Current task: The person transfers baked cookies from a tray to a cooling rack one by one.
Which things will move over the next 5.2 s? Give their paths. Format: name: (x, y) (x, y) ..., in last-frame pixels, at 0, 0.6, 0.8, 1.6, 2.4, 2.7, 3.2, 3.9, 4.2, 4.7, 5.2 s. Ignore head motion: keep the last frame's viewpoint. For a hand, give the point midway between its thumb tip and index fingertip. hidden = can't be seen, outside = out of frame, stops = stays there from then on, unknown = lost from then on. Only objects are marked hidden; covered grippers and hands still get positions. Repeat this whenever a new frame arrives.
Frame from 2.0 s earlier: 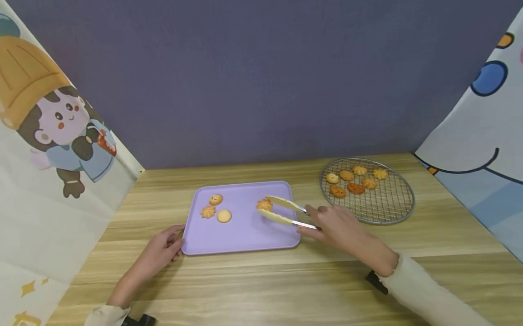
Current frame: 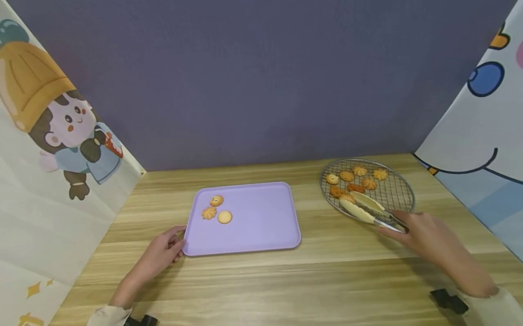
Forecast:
metal tongs with cream tips: (380, 217) (384, 221) (384, 221) (372, 220) (340, 230) (331, 229) (295, 231) (267, 221) (256, 218) (247, 219) (250, 217)
right hand: (387, 223) (394, 227) (394, 226) (380, 228) (353, 235) (340, 234) (304, 234) (272, 223) (261, 222) (251, 222) (255, 220)

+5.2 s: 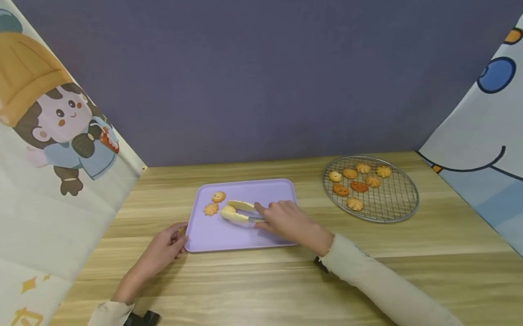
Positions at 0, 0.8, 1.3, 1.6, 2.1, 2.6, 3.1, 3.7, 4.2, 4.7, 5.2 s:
metal tongs with cream tips: (253, 215) (277, 214) (297, 217) (313, 220) (339, 224) (359, 219) (376, 212) (390, 208) (400, 208) (404, 210) (404, 211)
pale round cookie: (229, 211) (246, 208) (266, 209) (279, 211) (303, 212) (325, 203) (340, 196) (355, 192) (366, 193) (371, 196) (372, 197)
right hand: (257, 217) (281, 218) (303, 221) (317, 224) (343, 227) (365, 224) (382, 218) (398, 214) (408, 215) (412, 216) (413, 217)

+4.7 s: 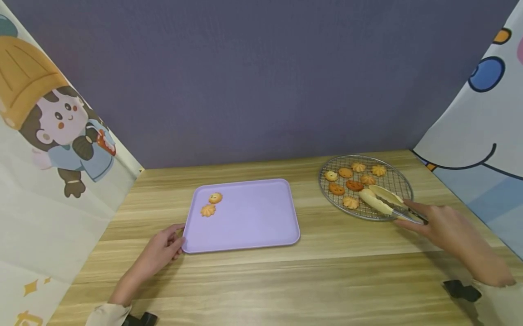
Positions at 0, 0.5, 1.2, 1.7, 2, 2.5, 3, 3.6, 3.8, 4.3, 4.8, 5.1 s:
metal tongs with cream tips: (398, 208) (398, 209) (386, 209) (366, 223) (354, 228) (315, 227) (270, 220) (241, 216) (236, 212) (234, 208) stops
right hand: (406, 214) (406, 215) (393, 216) (374, 226) (362, 231) (326, 226) (277, 221) (248, 219) (244, 218) (241, 215) (241, 215) (239, 209)

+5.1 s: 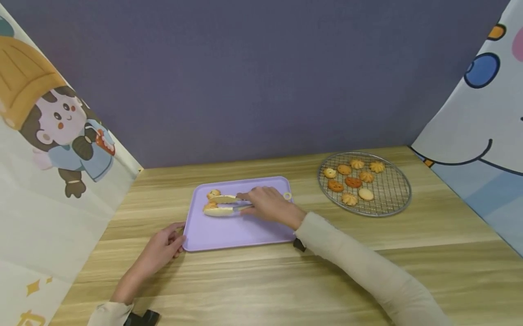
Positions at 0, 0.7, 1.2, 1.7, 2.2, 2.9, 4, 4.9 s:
metal tongs with cream tips: (238, 206) (242, 208) (256, 207) (281, 211) (310, 214) (346, 209) (407, 192) (412, 199)
flower-shaped swirl cookie: (211, 207) (214, 209) (223, 208) (245, 211) (273, 210) (308, 197) (369, 176) (381, 187)
right hand: (239, 207) (245, 210) (259, 209) (285, 213) (315, 218) (353, 213) (415, 196) (422, 203)

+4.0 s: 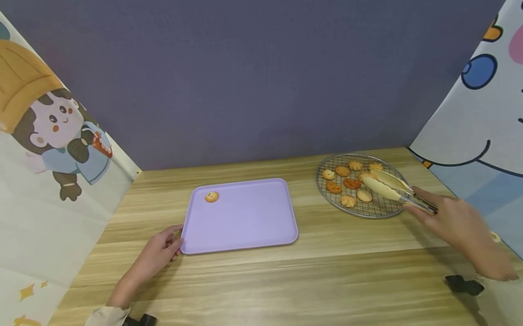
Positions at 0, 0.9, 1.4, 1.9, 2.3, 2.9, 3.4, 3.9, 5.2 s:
metal tongs with cream tips: (405, 194) (411, 200) (410, 199) (398, 198) (376, 203) (339, 209) (298, 215) (270, 209) (235, 199)
flower-shaped swirl cookie: (367, 177) (379, 188) stops
right hand: (414, 197) (420, 205) (419, 204) (407, 202) (386, 206) (348, 213) (306, 218) (275, 211) (240, 204)

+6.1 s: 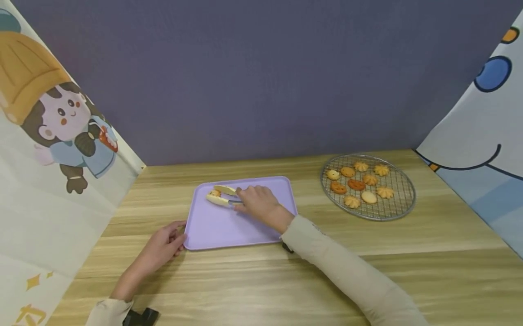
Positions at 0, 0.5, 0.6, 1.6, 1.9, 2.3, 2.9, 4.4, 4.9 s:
metal tongs with cream tips: (234, 197) (238, 192) (239, 190) (257, 192) (260, 197) (276, 204) (310, 213) (380, 197) (403, 193)
smiley face cookie: (215, 194) (215, 188) (216, 186) (230, 187) (231, 193) (244, 198) (273, 204) (346, 177) (370, 172)
right hand: (238, 203) (241, 196) (242, 194) (261, 195) (266, 201) (281, 208) (314, 219) (385, 200) (410, 197)

